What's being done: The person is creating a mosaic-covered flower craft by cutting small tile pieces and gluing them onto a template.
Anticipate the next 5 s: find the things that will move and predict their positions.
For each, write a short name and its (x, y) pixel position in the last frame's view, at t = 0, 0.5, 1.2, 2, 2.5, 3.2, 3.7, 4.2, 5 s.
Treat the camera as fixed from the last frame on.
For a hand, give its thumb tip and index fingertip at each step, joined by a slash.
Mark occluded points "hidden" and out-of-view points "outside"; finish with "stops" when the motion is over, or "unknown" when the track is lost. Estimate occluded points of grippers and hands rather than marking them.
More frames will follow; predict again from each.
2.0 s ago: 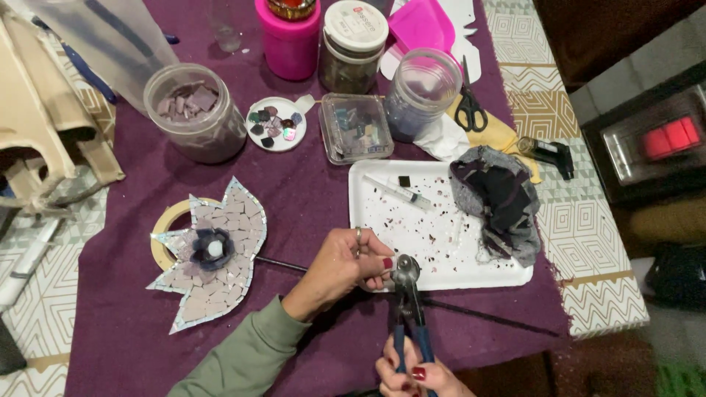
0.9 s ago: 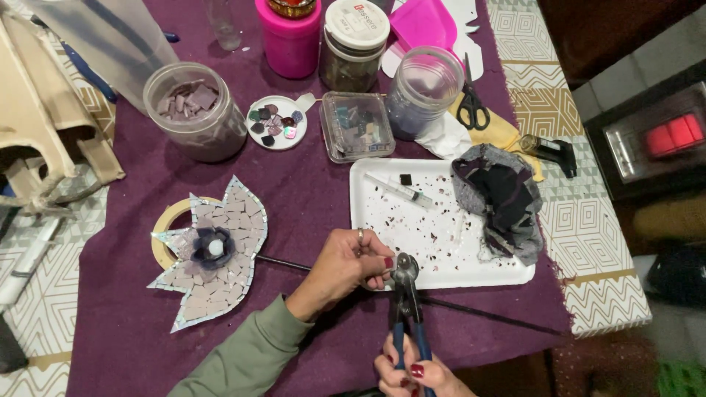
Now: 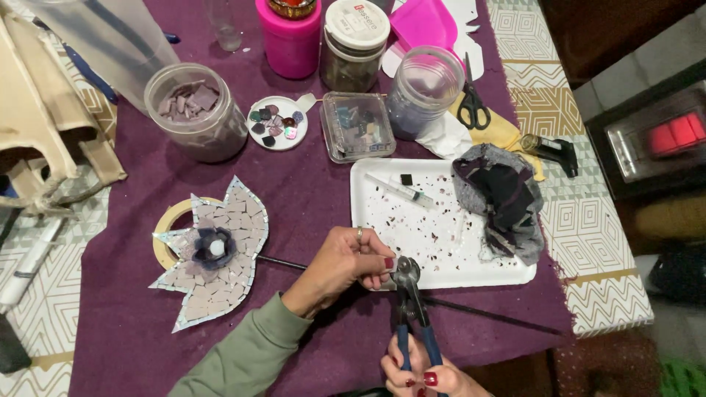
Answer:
blue-handled wheeled tile nippers: (411, 310) (411, 310) (416, 303) (426, 300) (421, 302) (421, 303) (419, 302) (415, 301) (407, 301)
small mauve tile piece: (396, 262) (395, 265) (399, 261) (396, 240) (396, 243) (394, 242) (393, 247) (393, 252) (392, 256)
left hand: (387, 262)/(389, 262) (388, 265)/(389, 263) (392, 263)/(395, 259) (371, 219)/(395, 235) (369, 216)/(394, 236) (378, 223)/(390, 233) (385, 242)/(388, 232) (387, 252)/(391, 247) (387, 255)/(386, 255)
right hand: (430, 379)/(401, 362) (419, 375)/(405, 365) (420, 365)/(408, 360) (451, 366)/(408, 350) (443, 374)/(403, 353) (437, 376)/(401, 353) (420, 379)/(401, 352) (428, 375)/(399, 353) (427, 370)/(402, 357)

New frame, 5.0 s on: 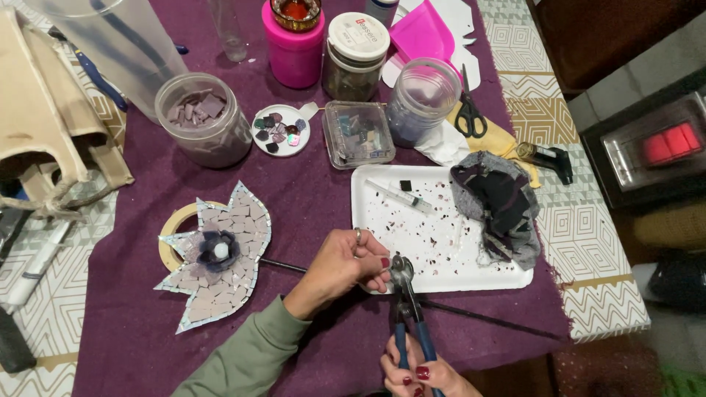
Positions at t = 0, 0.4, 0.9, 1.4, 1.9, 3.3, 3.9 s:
blue-handled wheeled tile nippers: (406, 305) (406, 305) (409, 303) (416, 303) (411, 306) (431, 293) hidden
small mauve tile piece: (390, 261) (390, 261) (393, 257) (394, 258) (395, 260) (374, 252) hidden
left hand: (385, 260)/(385, 260) (385, 263)/(385, 262) (384, 259)/(388, 254) (385, 257)/(390, 254) (389, 259)/(390, 258) (361, 242)/(368, 244) (152, 199)/(165, 192)
right hand: (425, 374)/(401, 361) (423, 373)/(400, 361) (428, 362)/(402, 357) (439, 365)/(404, 353) (432, 377)/(400, 360) (413, 361)/(404, 340) unknown

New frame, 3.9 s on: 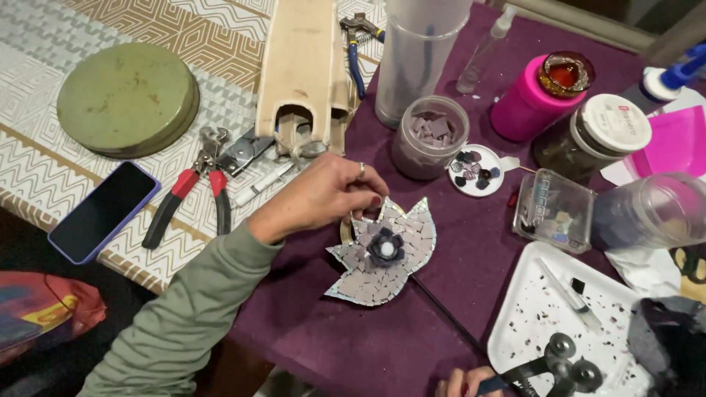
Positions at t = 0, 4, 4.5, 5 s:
small mauve tile piece: hidden hidden (465, 196) (530, 380)
left hand: (375, 193)/(384, 192) (429, 118)/(425, 118) (454, 175)/(471, 177) (525, 362)/(531, 360)

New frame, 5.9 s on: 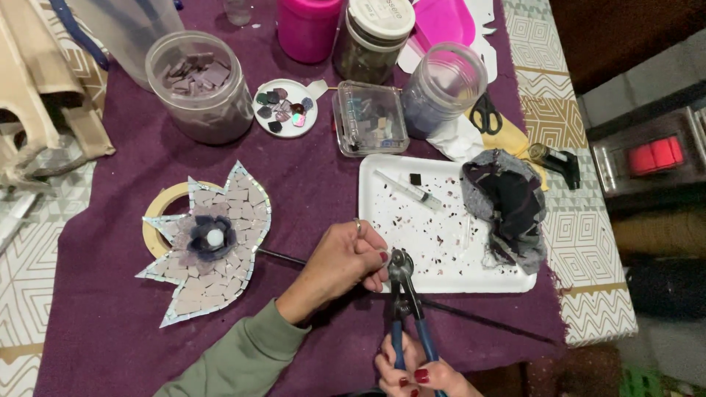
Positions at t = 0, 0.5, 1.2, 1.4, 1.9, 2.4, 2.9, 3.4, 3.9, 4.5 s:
right hand: (420, 383)/(393, 360) (420, 376)/(405, 363) (434, 381)/(394, 362) (434, 384)/(395, 362) (427, 383)/(395, 363) (413, 384)/(391, 361) (418, 388)/(395, 365) (423, 389)/(396, 364) stops

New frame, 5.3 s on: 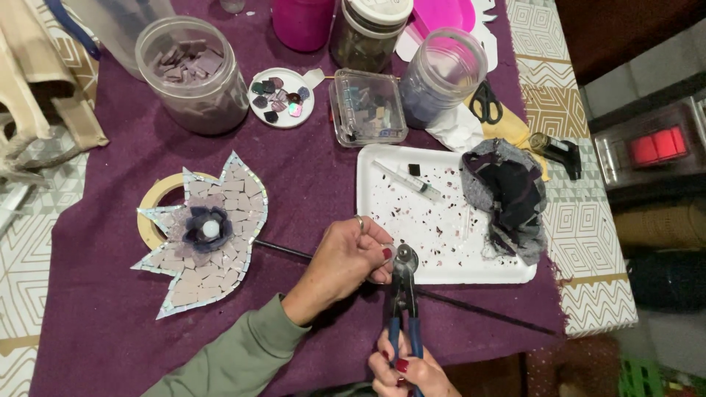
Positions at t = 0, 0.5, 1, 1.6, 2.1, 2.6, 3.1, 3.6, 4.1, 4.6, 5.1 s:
blue-handled wheeled tile nippers: (404, 298) (430, 296) (429, 296) (416, 300) (409, 301) stops
left hand: (390, 248)/(388, 245) (383, 239)/(390, 230) (394, 250)/(400, 249) (391, 253)/(392, 253) (389, 251)/(388, 252) (389, 251)/(386, 245) (389, 250)/(385, 249) stops
right hand: (412, 367)/(391, 355) (446, 375)/(407, 350) (440, 375)/(410, 349) (422, 376)/(397, 354) (424, 379)/(401, 359) (430, 377)/(400, 359) (425, 379)/(397, 357) (424, 388)/(393, 361) (427, 383)/(393, 359) (404, 383)/(383, 358) (412, 383)/(391, 359)

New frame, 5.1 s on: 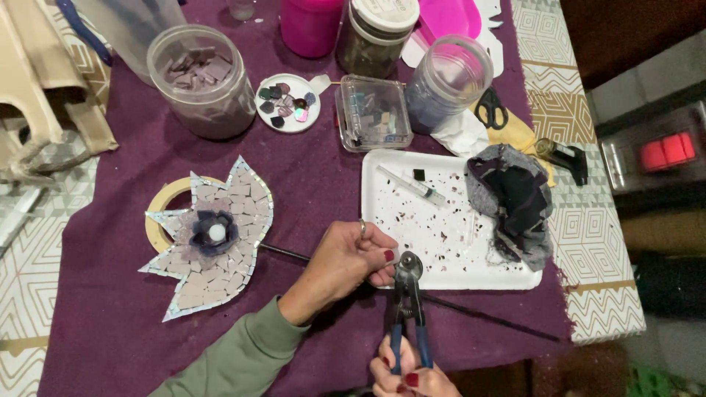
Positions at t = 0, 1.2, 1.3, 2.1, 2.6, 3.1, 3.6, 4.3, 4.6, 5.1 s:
right hand: (413, 384)/(392, 360) (435, 379)/(397, 356) (435, 382)/(396, 358) (423, 387)/(394, 360) (410, 378)/(395, 359) (419, 387)/(392, 359) (419, 383)/(389, 358) (408, 374)/(393, 358) (425, 381)/(390, 358) (442, 390)/(398, 361)

